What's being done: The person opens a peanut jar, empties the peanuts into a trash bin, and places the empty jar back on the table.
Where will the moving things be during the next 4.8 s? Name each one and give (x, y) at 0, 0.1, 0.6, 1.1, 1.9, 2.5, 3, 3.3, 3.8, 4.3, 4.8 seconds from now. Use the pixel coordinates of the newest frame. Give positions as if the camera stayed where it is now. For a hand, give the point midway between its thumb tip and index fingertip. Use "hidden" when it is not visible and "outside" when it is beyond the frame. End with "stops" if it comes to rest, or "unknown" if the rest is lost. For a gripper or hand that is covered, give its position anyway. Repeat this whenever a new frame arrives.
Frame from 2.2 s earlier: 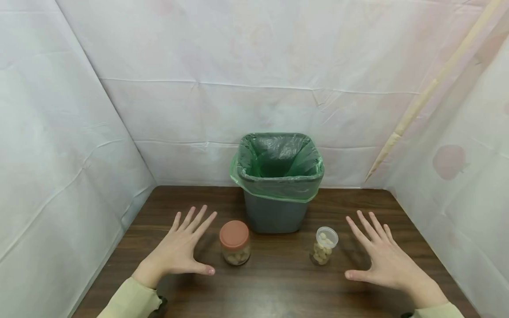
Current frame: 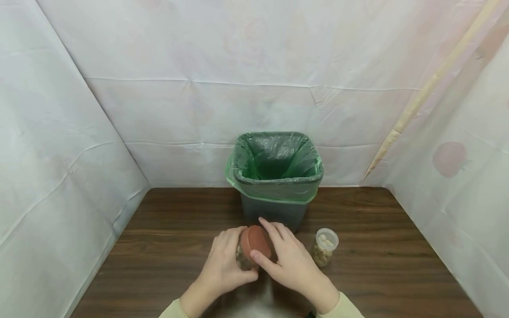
reddish-brown jar lid: (257, 242) (258, 243) (261, 247) (261, 248) stops
right hand: (253, 238) (252, 239) (252, 241) (251, 245) (249, 258) (262, 234) (256, 241) (255, 244) (252, 253) (253, 257) (251, 251)

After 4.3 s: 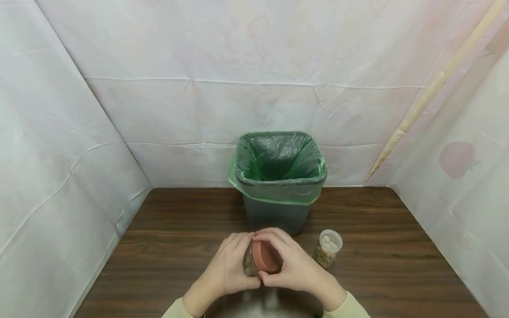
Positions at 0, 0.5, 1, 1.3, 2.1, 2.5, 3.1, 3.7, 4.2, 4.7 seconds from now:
right hand: (256, 259) (254, 253) (269, 232) (269, 232) (261, 241) (259, 243) (259, 247) (259, 252) (258, 253) (259, 244)

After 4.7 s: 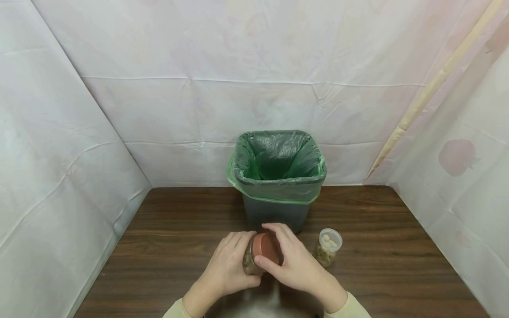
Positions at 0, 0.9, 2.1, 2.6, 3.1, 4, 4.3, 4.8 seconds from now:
right hand: (258, 243) (264, 236) (258, 244) (258, 248) (258, 254) (260, 259) (261, 258) (266, 252)

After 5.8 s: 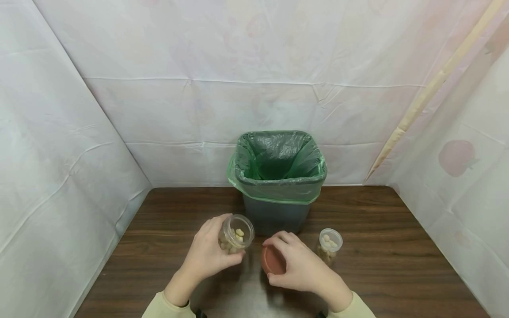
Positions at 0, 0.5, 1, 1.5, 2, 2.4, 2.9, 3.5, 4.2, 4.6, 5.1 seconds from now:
clear peanut jar: (235, 235) (236, 236) (237, 236) (236, 236) (237, 237) (237, 236) (236, 236) (233, 234) (208, 213) (207, 186) (221, 156)
left hand: (236, 237) (237, 238) (237, 237) (237, 238) (237, 239) (237, 238) (237, 238) (233, 236) (210, 214) (208, 187) (220, 156)
right hand: (266, 263) (266, 271) (264, 274) (263, 275) (261, 273) (261, 274) (260, 270) (288, 237) (333, 167) (329, 146) (317, 140)

